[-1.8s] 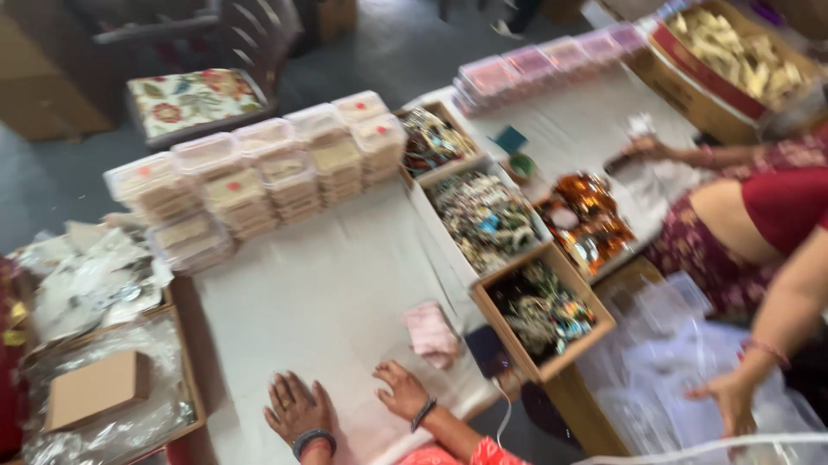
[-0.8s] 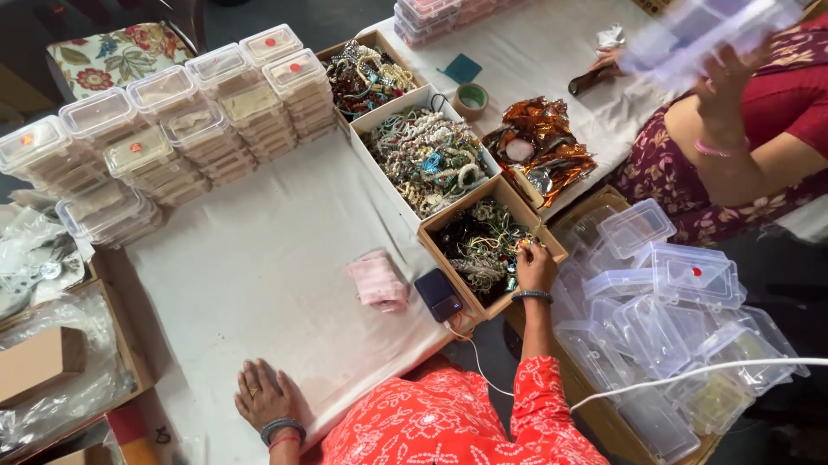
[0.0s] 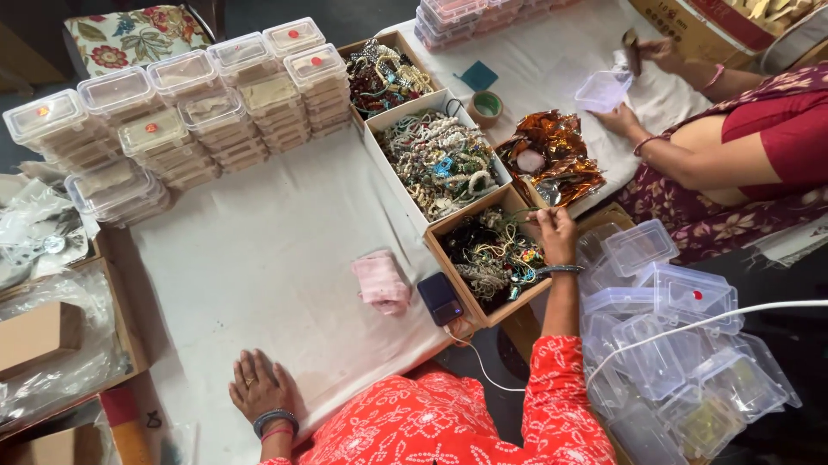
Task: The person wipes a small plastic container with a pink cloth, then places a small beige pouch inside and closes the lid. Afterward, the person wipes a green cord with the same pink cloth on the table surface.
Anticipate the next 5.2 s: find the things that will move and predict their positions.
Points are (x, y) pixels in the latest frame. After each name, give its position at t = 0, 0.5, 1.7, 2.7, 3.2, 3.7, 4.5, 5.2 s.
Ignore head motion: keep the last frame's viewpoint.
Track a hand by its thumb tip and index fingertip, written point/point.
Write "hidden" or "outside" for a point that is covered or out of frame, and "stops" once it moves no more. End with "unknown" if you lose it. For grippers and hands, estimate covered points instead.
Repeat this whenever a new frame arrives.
pink cloth: (382, 282) (382, 282) (358, 276) (324, 272) (314, 294) (311, 321) (369, 272) (372, 270)
green beaded cord: (520, 217) (479, 239) (322, 300) (318, 311) (316, 302) (321, 293) (330, 279) (327, 242)
left hand: (276, 365)/(254, 349) (278, 368)/(256, 351) (332, 355)/(314, 334) (320, 362)/(309, 339) (318, 362)/(307, 340) (319, 362)/(308, 344) (330, 293)/(323, 285) (306, 263)/(308, 264)
right hand: (540, 210)/(538, 212) (487, 227)/(485, 231) (374, 288)/(364, 272) (347, 274)/(326, 265) (334, 292)/(316, 289) (331, 313)/(312, 310) (381, 287)/(373, 269) (382, 287)/(372, 268)

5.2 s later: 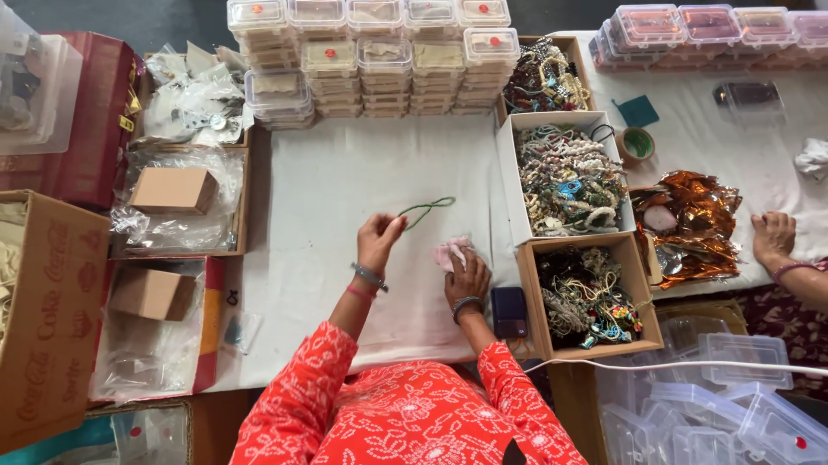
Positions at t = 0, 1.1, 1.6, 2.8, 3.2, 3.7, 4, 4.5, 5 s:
pink cloth: (454, 253) (371, 284) (368, 283) (370, 287) (409, 233) (412, 230) (368, 288) (386, 270) (441, 229)
green beaded cord: (424, 211) (386, 254) (390, 255) (391, 258) (386, 266) (386, 264) (392, 260) (395, 256) (392, 262)
left hand: (399, 221)/(399, 223) (376, 317)/(372, 295) stops
right hand: (453, 272)/(452, 251) (388, 285)/(372, 275) (391, 279)/(376, 266) (387, 291)/(374, 281) (414, 245)/(404, 233) (421, 244)/(409, 230) (382, 294)/(368, 281) (397, 276)/(389, 264) (445, 245)/(438, 228)

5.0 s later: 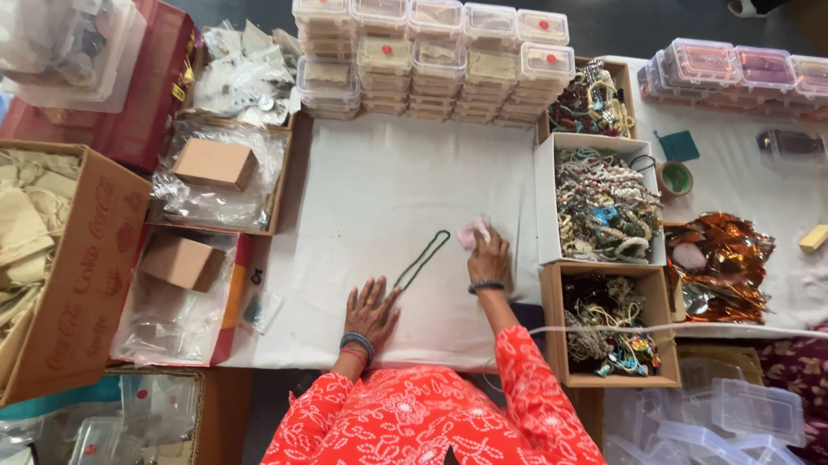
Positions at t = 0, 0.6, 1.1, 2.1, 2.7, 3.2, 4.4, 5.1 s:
pink cloth: (474, 234) (478, 249) (482, 248) (477, 247) (398, 280) (415, 253) (406, 273) (401, 271)
green beaded cord: (422, 260) (435, 248) (456, 236) (433, 252) (425, 255) stops
left hand: (396, 310)/(396, 285) (423, 268)/(422, 264) (459, 234)/(454, 227) (411, 296)/(411, 277) (399, 303)/(393, 288) (398, 303)/(396, 280) stops
right hand: (476, 250)/(471, 232) (478, 265)/(479, 247) (478, 263)/(480, 248) (476, 263)/(477, 247) (419, 289)/(409, 274) (429, 268)/(416, 254) (419, 280)/(409, 265) (415, 277)/(406, 264)

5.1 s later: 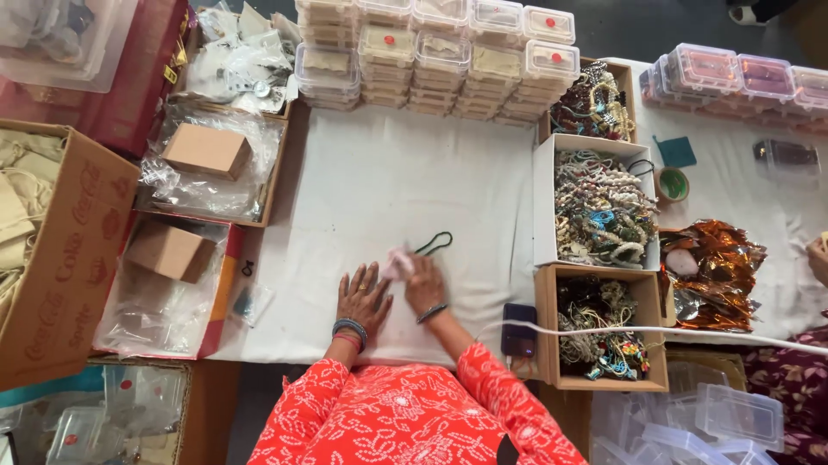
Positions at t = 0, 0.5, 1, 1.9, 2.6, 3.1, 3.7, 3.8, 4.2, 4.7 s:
pink cloth: (399, 264) (479, 249) (481, 249) (484, 242) (447, 240) (422, 265) (426, 271) (458, 236) (488, 248) (490, 247)
green beaded cord: (424, 251) (423, 256) (438, 246) (433, 251) (425, 263) (438, 251) (442, 251) (430, 263) (434, 260) (445, 248)
left hand: (390, 297)/(387, 274) (386, 282)/(380, 259) (429, 248)/(429, 242) (407, 287)/(409, 263) (408, 299)/(410, 278) (407, 302)/(410, 281) (408, 302)/(409, 284) (407, 301)/(410, 280) (398, 273)/(397, 271) (430, 251)/(428, 247)
right hand: (412, 271)/(404, 257) (479, 266)/(477, 246) (478, 265)/(480, 246) (478, 257)/(480, 237) (455, 251)/(454, 237) (436, 273)/(432, 259) (438, 282)/(429, 267) (466, 253)/(459, 238) (488, 264)/(485, 245) (486, 264)/(487, 242)

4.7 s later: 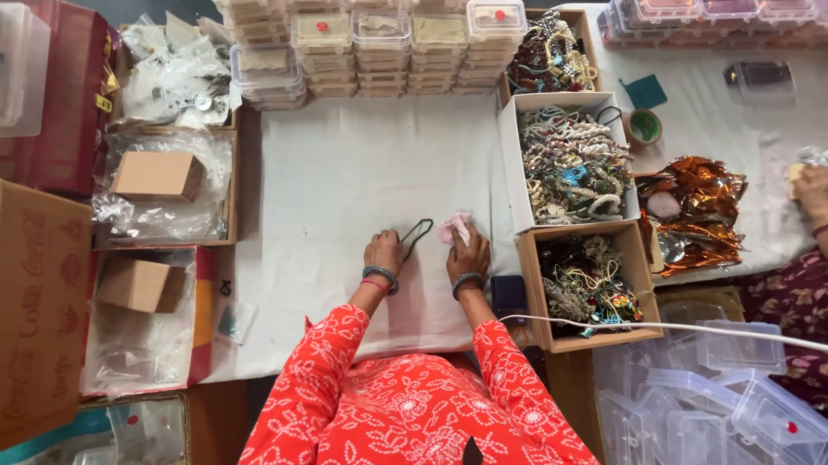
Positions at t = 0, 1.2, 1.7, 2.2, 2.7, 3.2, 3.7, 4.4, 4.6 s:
pink cloth: (457, 230) (445, 230) (405, 219) (394, 243) (376, 263) (368, 274) (388, 244) (384, 272) (407, 241)
green beaded cord: (413, 238) (391, 248) (384, 255) (389, 247) (394, 240) (393, 243) (387, 249) stops
left hand: (400, 243)/(397, 240) (378, 299)/(373, 274) (372, 297)/(372, 276) stops
right hand: (456, 247)/(453, 226) (440, 251)/(432, 235) (417, 233)/(405, 220) (408, 253)/(401, 237) (391, 270)/(373, 259) (389, 274)/(373, 262) (400, 259)/(382, 249) (405, 275)/(389, 263) (423, 256)/(403, 239)

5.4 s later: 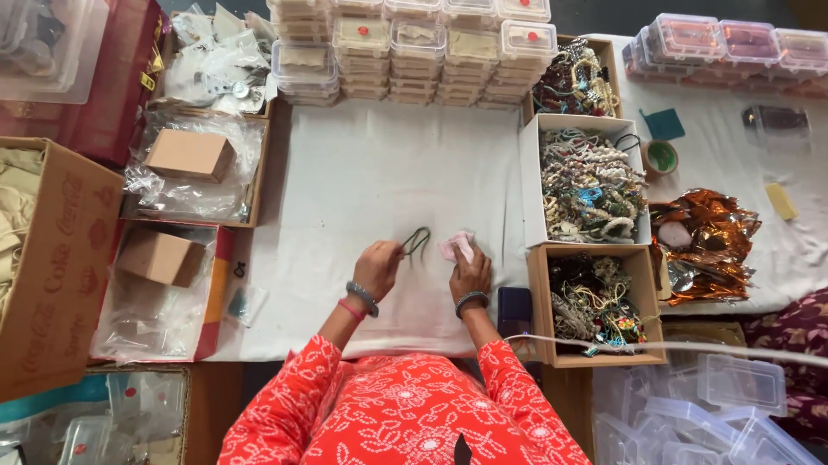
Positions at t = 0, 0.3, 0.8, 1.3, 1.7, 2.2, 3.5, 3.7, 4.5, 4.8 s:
pink cloth: (458, 247) (460, 246) (456, 248) (415, 225) (402, 262) (406, 270) (407, 256) (427, 214) (465, 237) (465, 239)
green beaded cord: (414, 243) (408, 260) (410, 248) (405, 259) (411, 244) (410, 243) (414, 249) (410, 253) (414, 258) (416, 262)
left hand: (397, 254)/(398, 252) (427, 224)/(431, 223) (403, 307)/(401, 279) (395, 307)/(398, 284) (394, 306)/(397, 283) (394, 305)/(397, 281) (394, 305)/(397, 281) (393, 305)/(396, 281) (430, 225)/(426, 218) (429, 227)/(425, 224)
right hand: (460, 266)/(455, 244) (462, 265)/(457, 243) (456, 265)/(450, 246) (424, 239)/(410, 226) (416, 268)/(399, 255) (422, 273)/(410, 258) (423, 267)/(406, 251) (439, 231)/(426, 217) (462, 254)/(462, 233) (463, 254)/(461, 234)

